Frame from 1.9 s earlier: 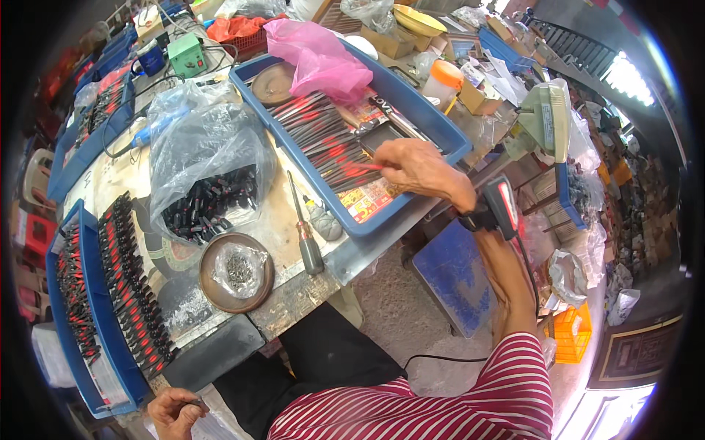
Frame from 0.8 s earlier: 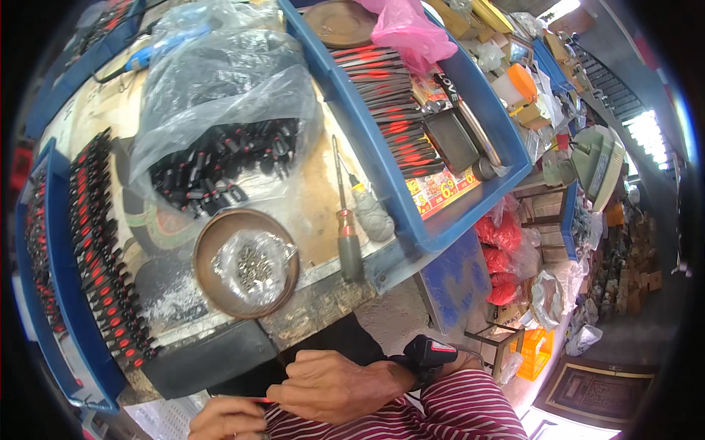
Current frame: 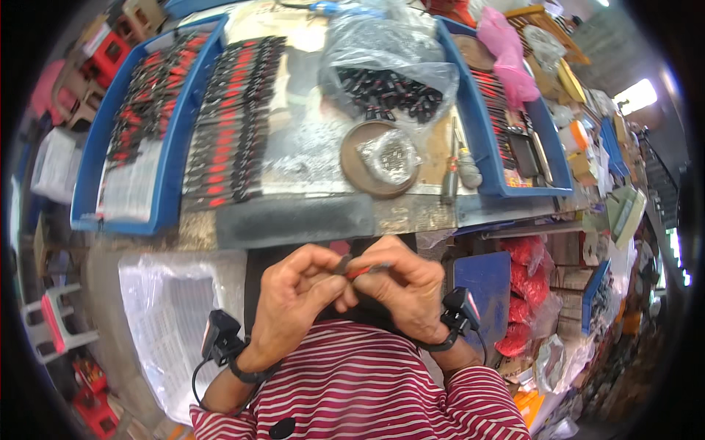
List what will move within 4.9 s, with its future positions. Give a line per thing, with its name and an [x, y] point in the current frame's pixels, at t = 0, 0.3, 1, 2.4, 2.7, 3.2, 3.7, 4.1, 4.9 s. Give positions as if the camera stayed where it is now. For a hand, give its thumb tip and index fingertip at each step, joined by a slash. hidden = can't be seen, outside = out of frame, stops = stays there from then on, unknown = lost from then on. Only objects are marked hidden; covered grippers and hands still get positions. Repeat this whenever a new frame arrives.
grey and red compass leg: [361, 271] [367, 259] [340, 279] [333, 282] [332, 284] [327, 286] [337, 297] [342, 301] [368, 295]
grey compass leg: [342, 265] [334, 267] [330, 283] [326, 284] [325, 286] [320, 287] [331, 298] [336, 302] [365, 291]
left hand: [340, 277]/[344, 265] [338, 270]/[345, 260] [329, 256]/[332, 256] [329, 253]/[330, 254] [326, 251]/[329, 255] [326, 256]/[325, 257] [345, 272]/[339, 273] [349, 278]/[346, 281] [369, 301]/[370, 297]
right hand: [358, 282]/[351, 264] [369, 266]/[365, 251] [335, 275]/[337, 233] [330, 272]/[331, 237] [328, 272]/[331, 237] [332, 270]/[330, 239] [355, 266]/[343, 248] [359, 271]/[347, 259] [390, 268]/[377, 260]

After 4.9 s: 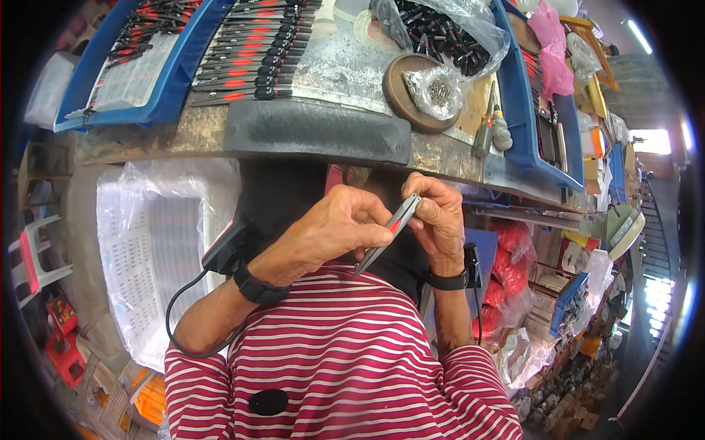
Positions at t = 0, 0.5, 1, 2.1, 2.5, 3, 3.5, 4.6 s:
grey and red compass leg: [392, 231] [389, 232] [372, 237] [368, 204] [367, 208] [364, 191] [325, 176] [338, 183]
grey compass leg: [389, 225] [385, 227] [365, 238] [367, 199] [366, 204] [363, 185] [323, 171] [336, 178]
left hand: [395, 237]/[392, 234] [391, 236]/[388, 234] [389, 221]/[385, 223] [363, 214]/[361, 198] [363, 215]/[366, 201] [361, 198]/[361, 182] [322, 186]/[321, 167] [335, 193]/[335, 177]
right hand: [423, 203]/[406, 194] [419, 202]/[401, 194] [404, 205]/[389, 197] [392, 195]/[379, 203] [378, 194]/[378, 211] [424, 141]/[423, 158] [442, 58]/[445, 61] [426, 133]/[430, 126]

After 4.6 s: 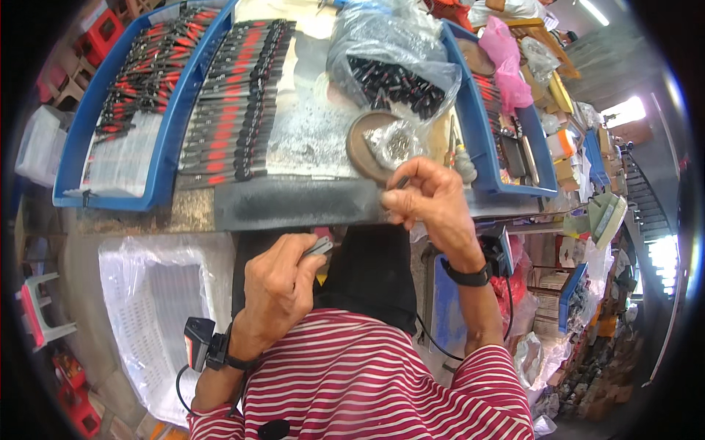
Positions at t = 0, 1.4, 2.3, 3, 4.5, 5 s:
grey and red compass leg: [317, 250] [317, 278] [322, 313] [326, 323] hidden [333, 288]
black plastic compass cap: [401, 184] [329, 274] [332, 310] [334, 322] [335, 320] [344, 287]
left hand: [317, 258]/[314, 245] [315, 285]/[314, 276] [324, 318]/[322, 308] [328, 329]/[324, 318] [327, 326]/[323, 319] [336, 293]/[336, 283]
right hand: [388, 193]/[392, 183] [339, 267]/[333, 266] [335, 312]/[332, 305] [335, 327]/[337, 319] [338, 324]/[340, 319] [352, 288]/[349, 275]

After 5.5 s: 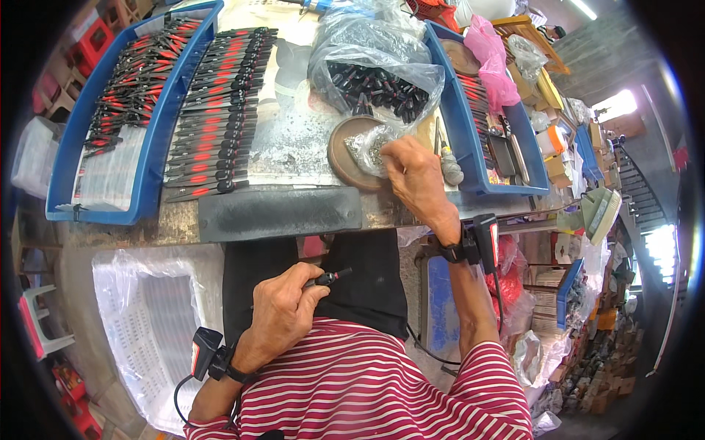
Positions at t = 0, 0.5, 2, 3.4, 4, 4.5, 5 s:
grey and red compass leg: [312, 283] [307, 287] [308, 265] [302, 278] [306, 286] [306, 295] [305, 303]
black plastic compass cap: [331, 277] [332, 276] [318, 257] [316, 266] [315, 280] stops
left hand: [324, 289]/[318, 276] [323, 288]/[319, 274] [312, 269]/[313, 263] [308, 276]/[306, 269] [313, 286]/[311, 281] stops
right hand: [387, 155]/[387, 153] [379, 157]/[378, 154] [339, 255]/[339, 259] [323, 267]/[324, 277] [325, 267]/[315, 271] [323, 271]/[315, 277] [321, 273]/[315, 276]

